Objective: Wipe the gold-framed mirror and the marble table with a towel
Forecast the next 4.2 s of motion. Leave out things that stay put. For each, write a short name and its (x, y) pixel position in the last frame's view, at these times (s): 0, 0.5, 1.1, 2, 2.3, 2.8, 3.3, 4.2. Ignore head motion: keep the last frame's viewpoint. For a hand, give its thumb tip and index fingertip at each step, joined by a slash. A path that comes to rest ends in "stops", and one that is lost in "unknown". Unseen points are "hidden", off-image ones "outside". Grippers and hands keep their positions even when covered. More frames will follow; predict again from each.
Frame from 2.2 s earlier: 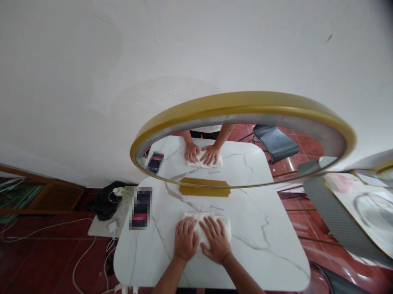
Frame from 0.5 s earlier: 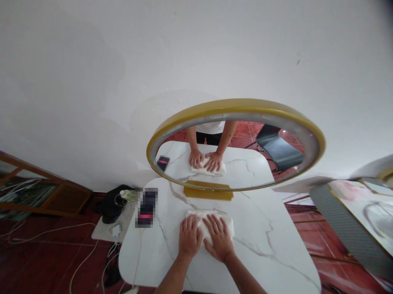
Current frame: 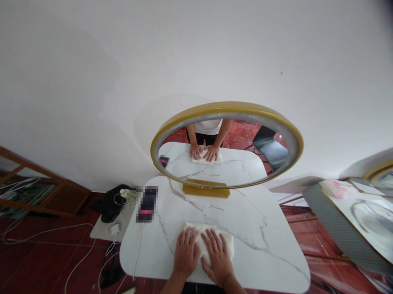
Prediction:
white folded towel: (208, 240) (208, 242) (208, 217) (209, 210) (209, 213) (208, 243) (208, 247) (208, 208)
left hand: (196, 244)/(199, 231) (194, 246)/(201, 232) (198, 221)/(203, 210) (199, 213)/(204, 201) (200, 215)/(204, 204) (195, 248)/(202, 233) (194, 252)/(202, 236) (199, 208)/(203, 197)
right hand: (204, 258)/(203, 236) (204, 262)/(203, 237) (205, 236)/(204, 215) (206, 224)/(206, 204) (206, 226)/(206, 207) (205, 261)/(205, 236) (205, 268)/(204, 240) (205, 219)/(205, 201)

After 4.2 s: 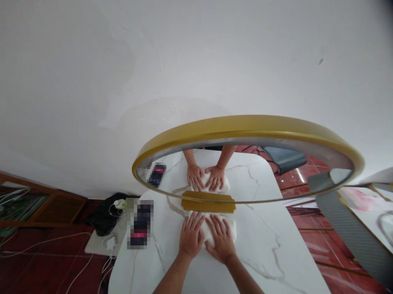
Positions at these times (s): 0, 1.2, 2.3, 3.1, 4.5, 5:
white folded towel: (211, 228) (186, 268) (170, 236) (169, 212) (172, 269) (171, 243)
left hand: (200, 229)/(205, 216) (175, 255)/(184, 245) (172, 218)/(176, 207) (169, 199)/(173, 195) (172, 244)/(178, 229) (171, 224)/(175, 212)
right hand: (208, 241)/(207, 219) (178, 286)/(186, 260) (166, 270)/(165, 242) (167, 243)/(168, 221) outside/(176, 283) (174, 291)/(174, 256)

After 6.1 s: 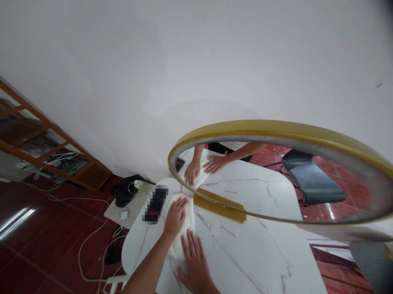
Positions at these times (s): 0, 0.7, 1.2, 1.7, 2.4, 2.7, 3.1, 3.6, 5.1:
white folded towel: (181, 226) (179, 260) (177, 261) (172, 268) outside outside (299, 291) (288, 234) (285, 257)
left hand: (183, 211)/(189, 200) (169, 223)/(168, 209) (168, 252)/(175, 237) (154, 278)/(157, 260) outside/(215, 275) unknown
right hand: (178, 268)/(183, 238) (189, 288)/(186, 275) (177, 288)/(177, 275) (168, 291)/(169, 261) outside outside outside/(305, 289) (286, 242)/(285, 226) (288, 270)/(286, 251)

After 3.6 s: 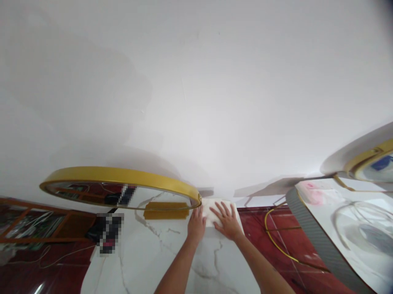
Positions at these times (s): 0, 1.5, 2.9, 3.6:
white folded towel: (218, 213) (214, 235) (227, 253) (224, 228)
left hand: (203, 218)/(202, 206) (203, 243)/(202, 228) (215, 267)/(213, 251) (209, 238)/(212, 224)
right hand: (217, 221)/(212, 208) (217, 245)/(212, 230) (229, 264)/(222, 246) (226, 238)/(222, 223)

